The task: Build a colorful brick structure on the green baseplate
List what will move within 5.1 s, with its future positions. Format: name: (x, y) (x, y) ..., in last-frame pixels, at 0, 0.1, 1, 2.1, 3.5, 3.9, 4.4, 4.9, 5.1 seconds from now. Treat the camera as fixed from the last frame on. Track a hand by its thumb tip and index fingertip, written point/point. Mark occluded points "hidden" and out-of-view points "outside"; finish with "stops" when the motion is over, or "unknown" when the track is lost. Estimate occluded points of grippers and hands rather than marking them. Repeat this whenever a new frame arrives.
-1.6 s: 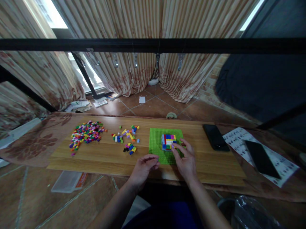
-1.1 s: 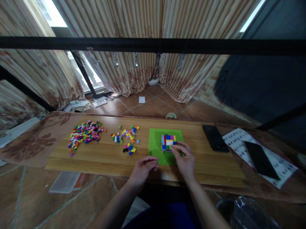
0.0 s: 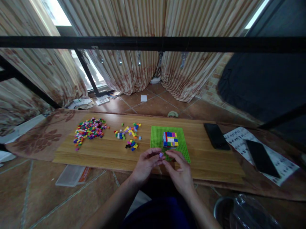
small purple brick: (161, 155) (161, 155) (165, 157) (171, 144) stops
left hand: (163, 156)/(161, 152) (163, 156)/(161, 151) (166, 158)/(166, 157) (170, 153)/(173, 145) (160, 160)/(162, 150) (132, 155)/(134, 151) (126, 151)/(128, 145) (131, 145)/(130, 144) (130, 146)/(129, 144)
right hand: (165, 162)/(165, 154) (164, 161)/(164, 153) (167, 161)/(164, 155) (173, 146)/(170, 141) (179, 141)/(180, 138) (190, 150)/(190, 147) (189, 154)/(188, 152) stops

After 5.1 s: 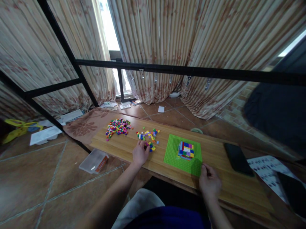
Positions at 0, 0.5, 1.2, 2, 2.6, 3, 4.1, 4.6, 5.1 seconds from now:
small lilac brick: hidden hidden hidden hidden hidden hidden (152, 138) (158, 152) (158, 152)
left hand: (149, 146)/(148, 145) (148, 146)/(148, 144) (148, 146)/(148, 144) (148, 148)/(149, 144) (150, 138)/(152, 135) (153, 134)/(154, 133) (152, 140)/(153, 140) (157, 153)/(158, 155) (157, 152)/(159, 151)
right hand: (204, 166)/(202, 165) (203, 166)/(201, 164) (197, 165)/(198, 157) (196, 169)/(194, 161) (196, 169)/(193, 161) (196, 168)/(193, 161) stops

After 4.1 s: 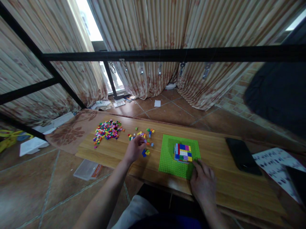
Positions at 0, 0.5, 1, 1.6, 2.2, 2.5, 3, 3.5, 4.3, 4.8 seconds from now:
small lilac brick: (145, 141) (153, 156) stops
left hand: (145, 144)/(146, 143) (152, 158)/(154, 159) (152, 157)/(154, 155) (140, 157)/(141, 153) (142, 152)/(143, 148) (139, 150)/(140, 147) (148, 142)/(149, 141) (151, 141)/(152, 142) (184, 160)/(185, 157) (182, 162)/(184, 155)

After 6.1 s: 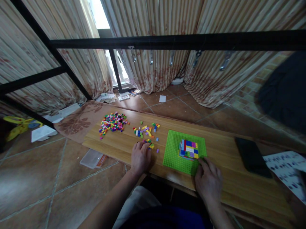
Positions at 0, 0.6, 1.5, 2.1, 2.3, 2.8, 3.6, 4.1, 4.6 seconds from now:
lime green brick: (152, 146) (152, 146) (155, 145) (185, 152) hidden hidden hidden hidden (187, 153)
left hand: (148, 149)/(151, 145) (149, 147)/(151, 147) (156, 147)/(158, 144) (182, 154)/(184, 154) (183, 155)/(185, 154) (184, 154)/(185, 152) (184, 154)/(188, 155) (182, 160)/(188, 153) (170, 151)/(174, 141)

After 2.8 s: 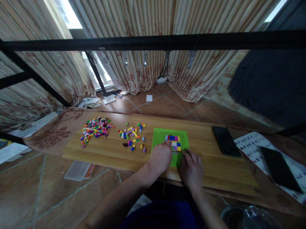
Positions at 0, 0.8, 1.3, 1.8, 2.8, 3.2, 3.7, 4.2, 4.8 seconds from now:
left hand: (168, 150)/(170, 147) (168, 150)/(172, 150) (168, 156)/(173, 148) (155, 149)/(157, 139) (127, 149)/(129, 142) (126, 146)/(128, 140) (116, 140)/(119, 134) (119, 139)/(122, 137) (162, 152)/(163, 148)

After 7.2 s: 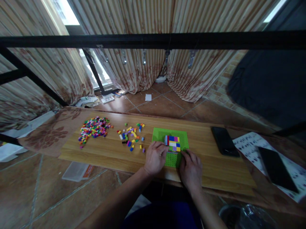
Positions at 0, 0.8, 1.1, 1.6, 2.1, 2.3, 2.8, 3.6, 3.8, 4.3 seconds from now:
left hand: (168, 149)/(170, 152) (136, 146)/(139, 145) (131, 145)/(133, 142) (138, 142)/(141, 141) (162, 148)/(165, 145) (163, 148)/(165, 145) (167, 149)/(167, 146) (165, 145)/(167, 142) stops

